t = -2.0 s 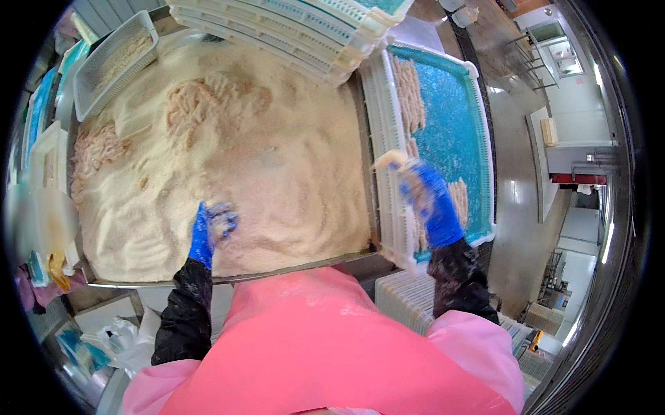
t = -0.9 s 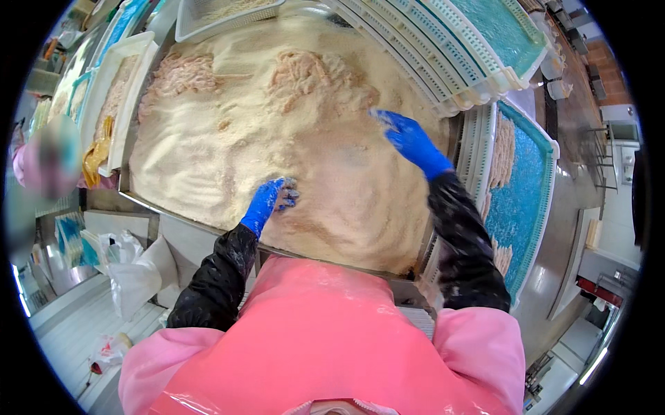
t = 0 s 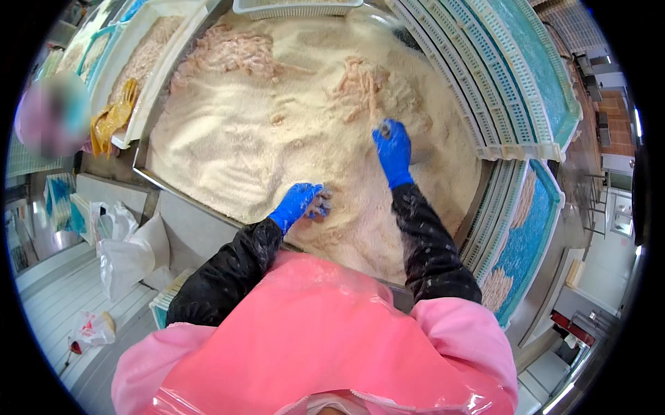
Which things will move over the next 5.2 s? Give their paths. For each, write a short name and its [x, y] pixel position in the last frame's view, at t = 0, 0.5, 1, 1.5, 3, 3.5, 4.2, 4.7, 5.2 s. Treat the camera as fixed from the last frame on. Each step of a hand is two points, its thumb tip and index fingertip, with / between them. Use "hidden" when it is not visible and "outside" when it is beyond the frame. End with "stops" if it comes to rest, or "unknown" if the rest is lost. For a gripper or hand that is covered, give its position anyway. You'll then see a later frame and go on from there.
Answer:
breaded meat strip: [373, 106] [354, 173] [366, 193] [379, 214] hidden hidden hidden hidden hidden
breaded meat strip: hidden hidden hidden hidden hidden [353, 86] [325, 186] stops
left hand: [320, 186]/[330, 196] [329, 153]/[325, 139] [332, 179]/[355, 180] [340, 191]/[353, 199] [309, 188]/[319, 198] [315, 190]/[323, 197] [283, 126]/[285, 112] [319, 195]/[337, 188] [289, 165]/[301, 149]
right hand: [373, 132]/[380, 127] [355, 179]/[368, 163] [343, 195]/[357, 175] [400, 219]/[389, 211] [345, 115]/[343, 102] [350, 94]/[350, 86] [352, 193]/[350, 178] [364, 116]/[359, 107] [377, 173]/[376, 163]

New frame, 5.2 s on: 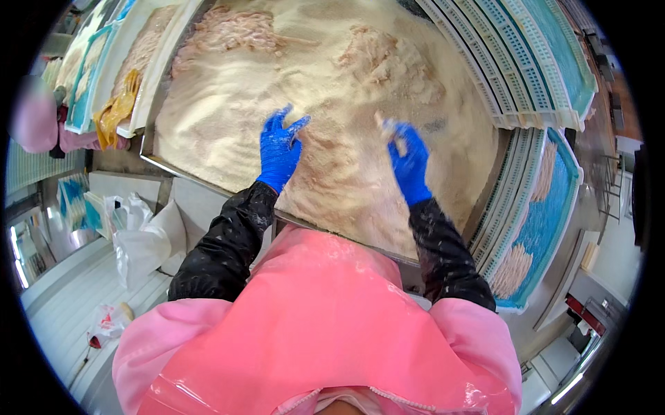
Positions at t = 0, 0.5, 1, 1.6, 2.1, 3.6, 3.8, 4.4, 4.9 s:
breaded meat strip: [342, 158] [345, 158] [291, 171] [287, 155] [329, 175] [483, 239] [498, 254] [520, 277] [530, 272]
left hand: [298, 137]/[310, 119] [347, 143]/[364, 141] [283, 159]/[293, 148] [275, 142]/[286, 127] [316, 142]/[315, 117] [506, 224]/[506, 193] [527, 247]/[532, 214] [473, 224]/[477, 191] [353, 196]/[360, 169]
right hand: [390, 141]/[388, 130] [350, 168]/[357, 147] [305, 134]/[303, 120] [347, 146]/[355, 135] [336, 178]/[337, 174] [514, 244]/[511, 205] [528, 250]/[526, 223] [534, 282]/[533, 267] [450, 135]/[453, 116]

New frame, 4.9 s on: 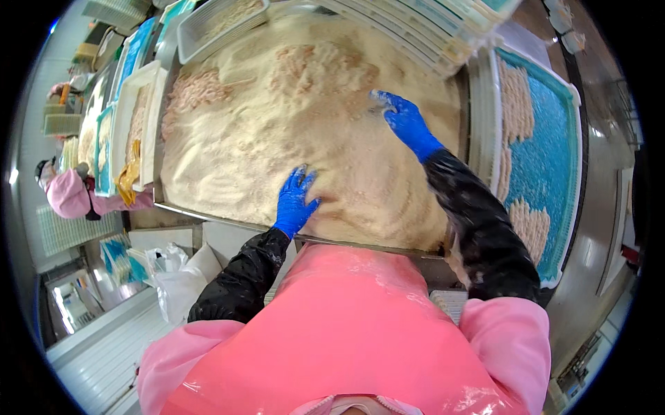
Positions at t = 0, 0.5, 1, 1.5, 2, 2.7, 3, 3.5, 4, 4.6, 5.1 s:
long breaded meat strip: hidden hidden [295, 128] [295, 128] [284, 139] [369, 169] [367, 170] [363, 171] [358, 173] [534, 165] [532, 135]
left hand: [320, 200]/[316, 174] [312, 204]/[315, 184] [310, 206]/[316, 189] [311, 203]/[319, 190] [313, 199]/[321, 188] [349, 160]/[346, 142] [353, 153]/[362, 148] [339, 175]/[359, 171] [344, 179]/[366, 183] [325, 170]/[338, 172] [321, 167]/[334, 171]
right hand: [386, 110]/[383, 91] [371, 71]/[376, 61] [323, 144]/[328, 130] [334, 119]/[332, 108] [304, 128]/[303, 124] [392, 166]/[403, 150] [381, 164]/[393, 144] [351, 185]/[359, 164] [363, 191]/[373, 174] [555, 164]/[541, 158] [534, 106]/[536, 103]

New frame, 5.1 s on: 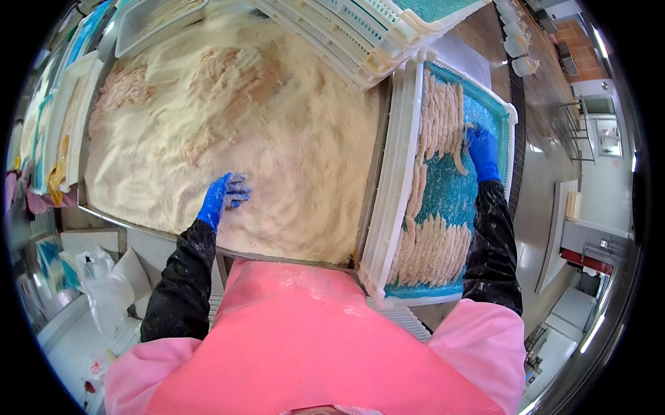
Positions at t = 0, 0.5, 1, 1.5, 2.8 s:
left hand: [230, 174]/[244, 178] [229, 171]/[243, 178] [235, 176]/[250, 178] [236, 174]/[249, 178] [206, 186]/[221, 183]
right hand: [466, 125]/[469, 122] [469, 128]/[469, 135] [478, 135]/[475, 139] [472, 102]/[470, 97] [224, 142]/[221, 140]

